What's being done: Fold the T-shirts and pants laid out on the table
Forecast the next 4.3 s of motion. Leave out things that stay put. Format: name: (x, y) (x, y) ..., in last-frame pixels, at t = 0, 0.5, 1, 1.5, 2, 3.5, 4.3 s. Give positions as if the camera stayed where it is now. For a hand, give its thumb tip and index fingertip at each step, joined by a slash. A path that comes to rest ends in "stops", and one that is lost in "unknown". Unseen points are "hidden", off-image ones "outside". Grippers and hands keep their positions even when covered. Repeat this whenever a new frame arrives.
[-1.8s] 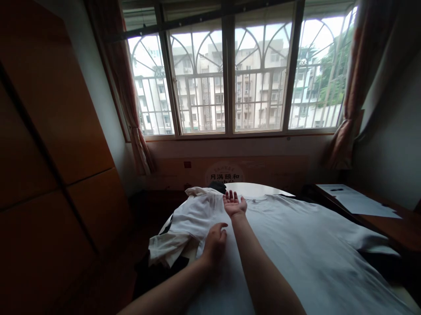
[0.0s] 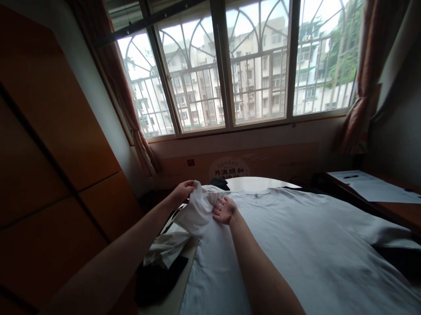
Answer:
white T-shirt: (280, 248) (284, 251) (282, 250) (282, 246) (272, 246) (273, 250) (267, 250)
left hand: (198, 189)/(200, 185) (209, 229)/(219, 214) (207, 241)/(211, 225) (215, 251)/(223, 231) (222, 253)/(229, 230) (228, 242)/(226, 226) (225, 239)/(219, 225)

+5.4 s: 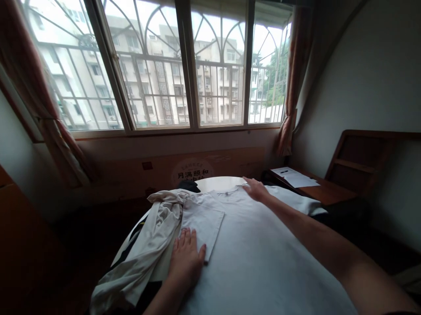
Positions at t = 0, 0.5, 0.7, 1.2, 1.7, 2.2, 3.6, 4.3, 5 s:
white T-shirt: (250, 252) (253, 250) (254, 249) (255, 249) (255, 248) (257, 249) (251, 241) (245, 239) (245, 238)
left hand: (202, 246)/(194, 231) (201, 243)/(193, 229) (201, 243)/(193, 229) (201, 243)/(194, 228) (200, 243)/(195, 229) (201, 243)/(195, 229) (251, 197)/(252, 200) (290, 225)/(290, 228) (264, 206)/(262, 202)
right hand: (244, 187)/(244, 178) (316, 196)/(317, 204) (306, 195)/(310, 200) (310, 192)/(308, 192) (307, 187)/(301, 182) (287, 203)/(278, 197) (301, 223)/(291, 219) (303, 212)/(294, 204) (304, 207)/(288, 197)

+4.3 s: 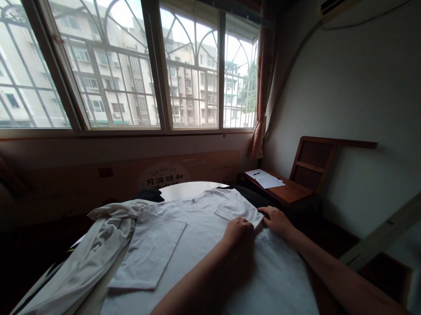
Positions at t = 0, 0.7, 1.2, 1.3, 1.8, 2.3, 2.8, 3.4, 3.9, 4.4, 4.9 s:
left hand: (250, 233)/(250, 236) (227, 215)/(226, 211) (214, 212)/(218, 211) (212, 211)/(216, 206) (215, 213)/(218, 208) (212, 212)/(216, 206) (216, 212)/(219, 210) (222, 212)/(224, 208) (231, 220)/(230, 217) (233, 219)/(224, 210) (225, 220)/(217, 212)
right hand: (264, 217)/(257, 209) (264, 212)/(251, 203) (262, 218)/(249, 211) (263, 223)/(251, 218) (255, 233)/(245, 232) unknown

